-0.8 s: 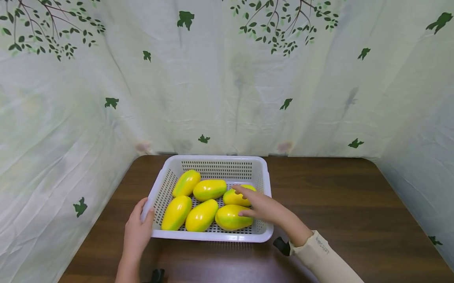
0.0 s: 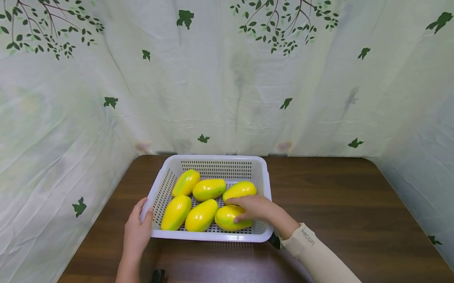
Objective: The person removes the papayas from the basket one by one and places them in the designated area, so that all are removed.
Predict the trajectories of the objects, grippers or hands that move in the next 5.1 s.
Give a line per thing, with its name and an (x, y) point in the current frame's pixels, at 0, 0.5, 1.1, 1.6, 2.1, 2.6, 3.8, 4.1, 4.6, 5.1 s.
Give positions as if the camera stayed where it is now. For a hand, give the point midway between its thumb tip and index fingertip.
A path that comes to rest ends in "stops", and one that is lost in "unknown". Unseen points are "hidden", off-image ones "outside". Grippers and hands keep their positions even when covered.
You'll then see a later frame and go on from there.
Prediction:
yellow-green papaya: (233, 217) (234, 214) (229, 206) (230, 193) (249, 178) (277, 170) (280, 192) (280, 192) (276, 191) (276, 191)
right hand: (223, 213) (223, 210) (222, 203) (226, 191) (249, 177) (277, 168) (281, 184) (281, 183) (286, 178) (282, 164)

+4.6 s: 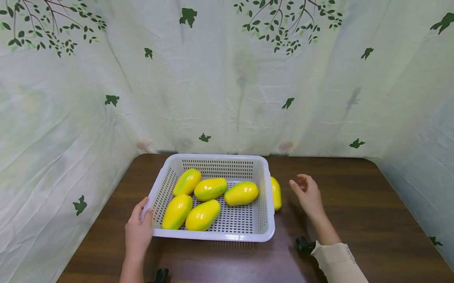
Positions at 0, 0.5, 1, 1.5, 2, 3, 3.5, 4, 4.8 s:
yellow-green papaya: (242, 193) (242, 193) (242, 193) (242, 193) (242, 193) (236, 196) (234, 196) (233, 192) (231, 177)
right hand: (287, 178) (284, 163) (262, 152) (236, 157) (226, 165) (226, 185) (225, 192) (223, 188) (223, 175)

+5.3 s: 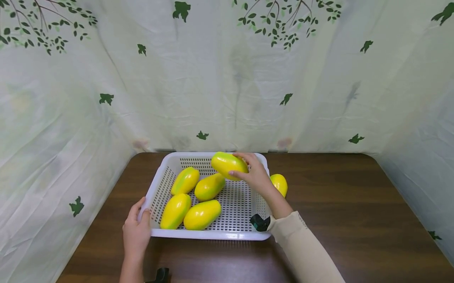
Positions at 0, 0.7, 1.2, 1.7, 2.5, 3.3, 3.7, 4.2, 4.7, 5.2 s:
yellow-green papaya: (230, 166) (248, 157) (265, 158) (284, 167) (300, 189) (299, 194) stops
right hand: (224, 163) (244, 155) (262, 158) (280, 167) (296, 186) (295, 190) (296, 190) (300, 185) (295, 175) (281, 162)

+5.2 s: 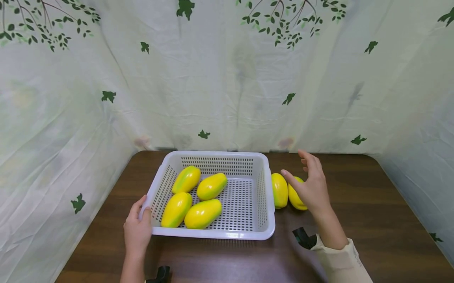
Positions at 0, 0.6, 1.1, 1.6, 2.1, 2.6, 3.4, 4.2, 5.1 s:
yellow-green papaya: (203, 214) (203, 214) (203, 214) (203, 214) (203, 214) (203, 213) (205, 212) (201, 193) (205, 168)
right hand: (283, 162) (252, 151) (223, 157) (202, 177) (197, 194) (197, 204) (199, 206) (197, 189) (205, 166)

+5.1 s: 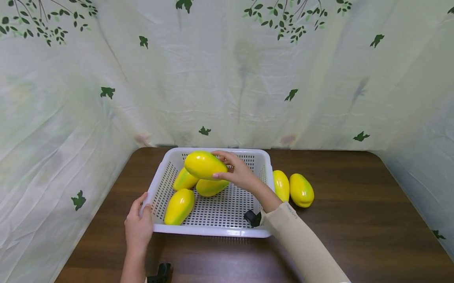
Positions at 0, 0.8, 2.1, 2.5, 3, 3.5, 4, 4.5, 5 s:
yellow-green papaya: (206, 166) (221, 157) (276, 155) (297, 163) (315, 174) (323, 186) (322, 193) stops
right hand: (205, 164) (222, 157) (276, 158) (297, 164) (315, 176) (323, 187) (322, 192) (323, 193) (324, 189)

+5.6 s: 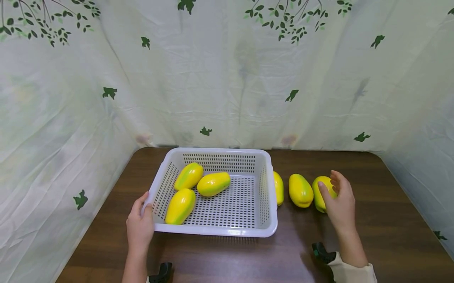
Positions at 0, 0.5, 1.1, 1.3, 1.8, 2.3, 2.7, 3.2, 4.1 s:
right hand: (319, 177) (311, 161) (280, 140) (265, 140) (228, 148) (207, 159) (202, 168) (202, 181) (203, 177)

